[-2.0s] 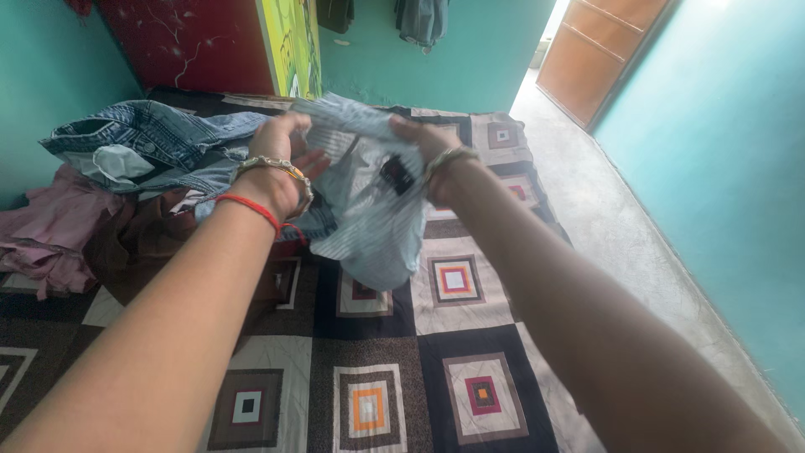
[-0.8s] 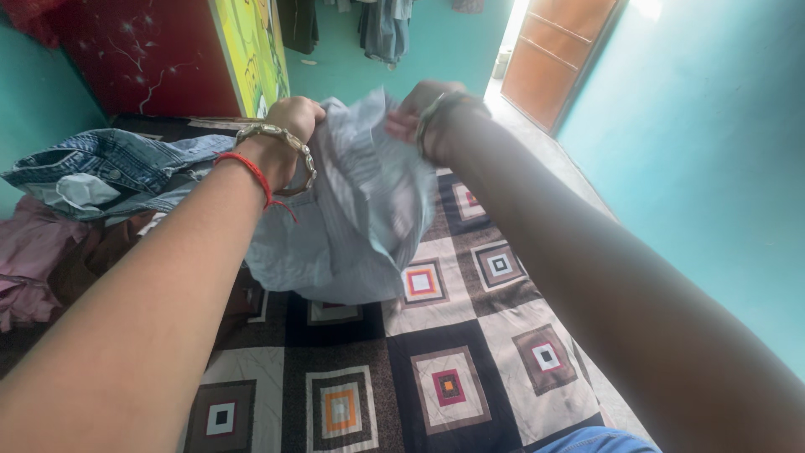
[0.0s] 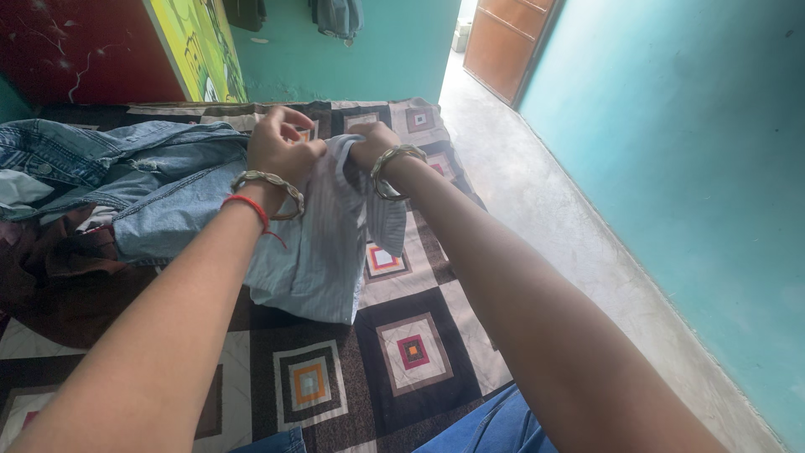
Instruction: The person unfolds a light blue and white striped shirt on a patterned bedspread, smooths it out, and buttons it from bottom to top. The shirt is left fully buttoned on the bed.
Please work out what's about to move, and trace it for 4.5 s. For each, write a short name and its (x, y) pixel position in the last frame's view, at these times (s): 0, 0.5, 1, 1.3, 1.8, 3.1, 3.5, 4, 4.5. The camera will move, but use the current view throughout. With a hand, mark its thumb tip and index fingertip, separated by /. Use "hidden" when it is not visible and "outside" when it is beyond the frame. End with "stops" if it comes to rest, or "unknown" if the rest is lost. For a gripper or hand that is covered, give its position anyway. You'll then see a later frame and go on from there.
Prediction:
light blue and white striped shirt: (324, 233) (342, 226) (339, 215) (340, 225) (337, 219) (325, 235) (328, 251) (331, 242) (338, 265)
left hand: (317, 146)/(303, 127) (352, 178)/(334, 159) (316, 159)/(321, 158) (300, 160)/(304, 162) (340, 197)/(308, 153) (276, 166)/(275, 170) (251, 164)/(259, 165) (309, 186)/(311, 173) (297, 208)/(286, 209)
right hand: (349, 147)/(344, 138) (383, 146)/(375, 140) (361, 137)/(357, 133) (359, 158)/(355, 156) (369, 130)/(360, 122) (359, 130)/(345, 134) (334, 202)/(347, 186) (345, 148)/(341, 142) (335, 195)/(335, 182)

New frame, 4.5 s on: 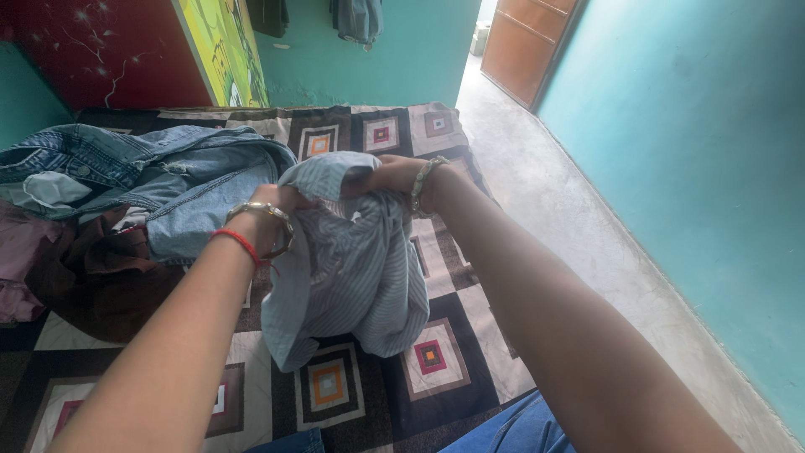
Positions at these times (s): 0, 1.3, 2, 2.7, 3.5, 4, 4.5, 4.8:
light blue and white striped shirt: (348, 258) (352, 260) (355, 265) (336, 282) (342, 278) (339, 276) stops
left hand: (308, 202)/(297, 203) (299, 206)/(312, 216) (313, 174)/(331, 173) (312, 194)/(321, 204) (318, 213)/(332, 222) (317, 212)/(323, 212) (318, 212)/(321, 208) (323, 209)/(321, 203)
right hand: (346, 188)/(346, 176) (352, 184)/(360, 181) (367, 182)/(389, 177) (346, 204)/(348, 202) (370, 198)/(367, 209) (350, 210)/(342, 205) (346, 176)/(355, 189) (359, 169)/(362, 179)

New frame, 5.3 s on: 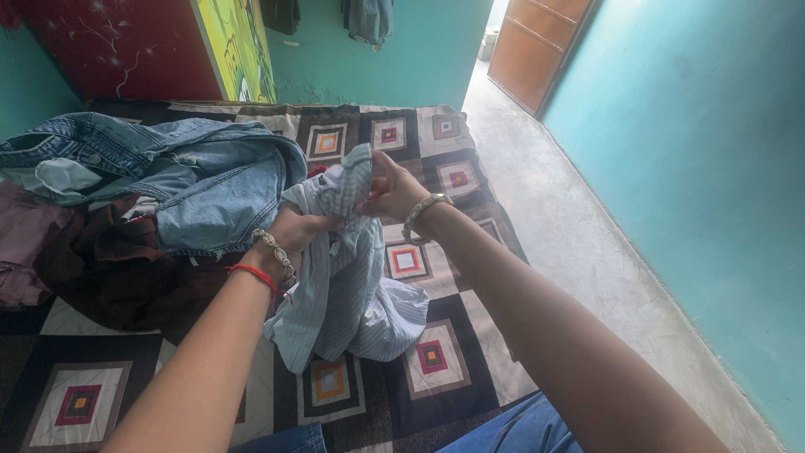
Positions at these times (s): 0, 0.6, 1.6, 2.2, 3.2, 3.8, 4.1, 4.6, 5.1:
light blue and white striped shirt: (343, 271) (339, 268) (344, 273) (343, 264) (340, 239) (348, 257) (316, 238) (340, 234) (340, 230)
left hand: (344, 224)/(344, 198) (329, 221)/(322, 208) (326, 221)/(327, 217) (280, 201)/(296, 201) (281, 179)/(268, 154) (330, 184)/(340, 164) (296, 139)/(306, 131) (329, 202)/(328, 127) (308, 152)/(312, 150)
right hand: (355, 207)/(355, 155) (367, 174)/(373, 176) (384, 191)/(381, 186) (387, 183)/(377, 191) (391, 132)/(388, 144) (348, 187)/(347, 182) (376, 202)/(371, 201) (358, 130)/(356, 134) (359, 190)/(356, 155)

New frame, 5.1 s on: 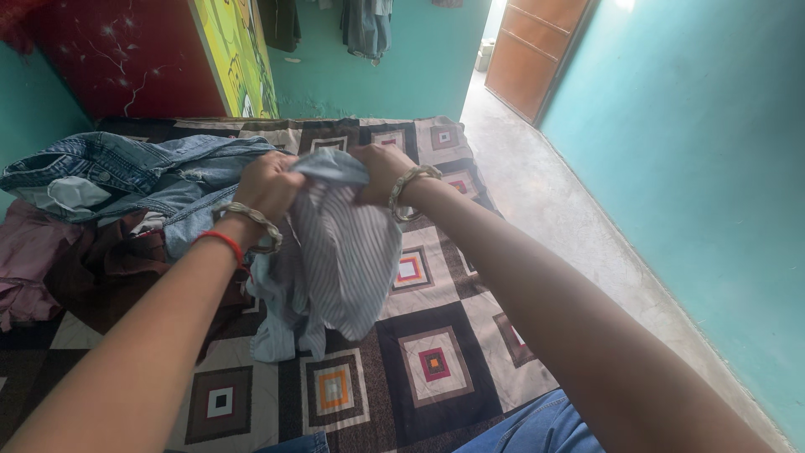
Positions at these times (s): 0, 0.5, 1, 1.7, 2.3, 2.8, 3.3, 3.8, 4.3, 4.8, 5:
light blue and white striped shirt: (337, 245) (328, 220) (312, 199) (314, 181) (306, 159) (304, 123) (327, 136) (339, 196) (287, 180) (247, 167) (252, 192)
left hand: (303, 171)/(307, 169) (317, 194)/(292, 174) (253, 104)/(251, 90) (296, 71)/(260, 63) (271, 60)/(242, 66) (286, 66)/(244, 49) (233, 70)/(203, 54) (223, 108)/(191, 91) (213, 119)/(169, 103) (154, 166)/(100, 174) (166, 199)/(110, 228)
right hand: (354, 206)/(351, 171) (351, 140)/(339, 138) (330, 107)/(338, 91) (336, 61)/(335, 55) (319, 73)/(320, 68) (319, 39)/(303, 32) (346, 92)/(318, 59) (322, 78)/(297, 57) (283, 102)/(260, 85) (236, 81)/(191, 68) (223, 85)/(185, 102)

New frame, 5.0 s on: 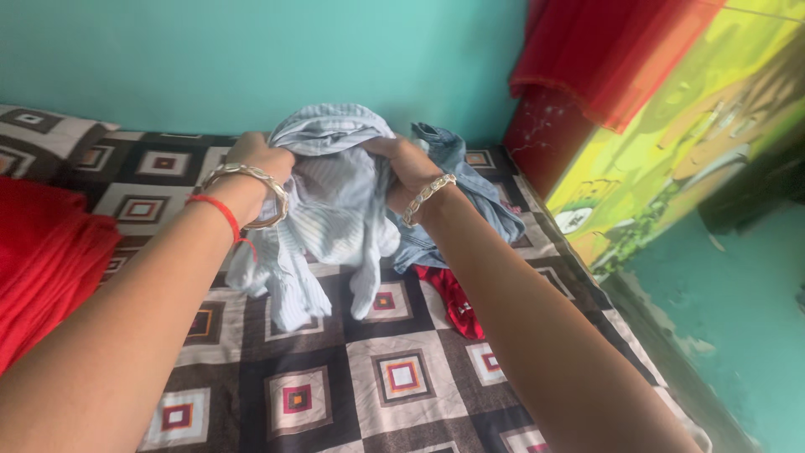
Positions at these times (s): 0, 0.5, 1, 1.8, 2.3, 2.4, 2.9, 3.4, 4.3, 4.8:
light blue and white striped shirt: (324, 208) (292, 246) (285, 255) (318, 289) (319, 297) (321, 297) (332, 294) (334, 277) (308, 235) (345, 229)
left hand: (282, 161)/(268, 151) (263, 179)/(261, 181) (271, 196)/(264, 208) (316, 241)/(316, 252) (308, 238)/(331, 241) (312, 242)/(333, 245) (330, 246)/(309, 261) (256, 235)/(254, 259) (267, 187)/(251, 168) (260, 206)/(217, 170)
right hand: (362, 143)/(349, 135) (322, 163)/(324, 138) (312, 193)/(302, 175) (350, 216)/(339, 215) (348, 233)/(373, 214) (341, 235)/(361, 230) (375, 244)/(375, 252) (446, 208)/(457, 204) (368, 211)/(370, 214) (392, 109)/(385, 116)

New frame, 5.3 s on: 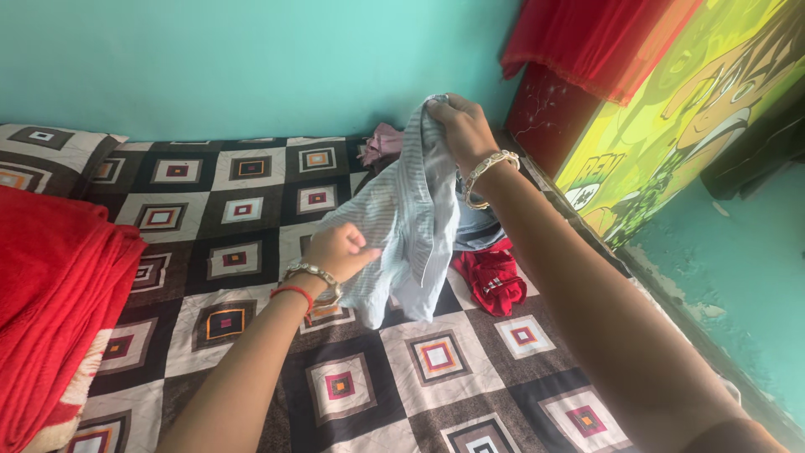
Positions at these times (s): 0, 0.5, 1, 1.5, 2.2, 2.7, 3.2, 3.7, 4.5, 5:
light blue and white striped shirt: (400, 226) (400, 232) (390, 233) (375, 236) (376, 240) (359, 210) (341, 185) (336, 219) (351, 211) (331, 216)
left hand: (374, 256)/(357, 243) (365, 223)/(355, 220) (270, 211)/(266, 200) (268, 204)/(274, 211) (272, 198)/(292, 200) (289, 168)/(290, 140) (276, 126)/(266, 114) (300, 117)/(254, 154) (251, 163)/(267, 146) (252, 161)/(261, 147)
right hand: (433, 102)/(422, 110) (426, 127)/(418, 137) (440, 138)/(430, 158) (440, 157)/(431, 171) (444, 135)/(407, 163) (416, 129)/(418, 122) (393, 125)/(381, 111) (380, 124)/(386, 133) (386, 172)/(391, 130) (401, 164)/(397, 131)

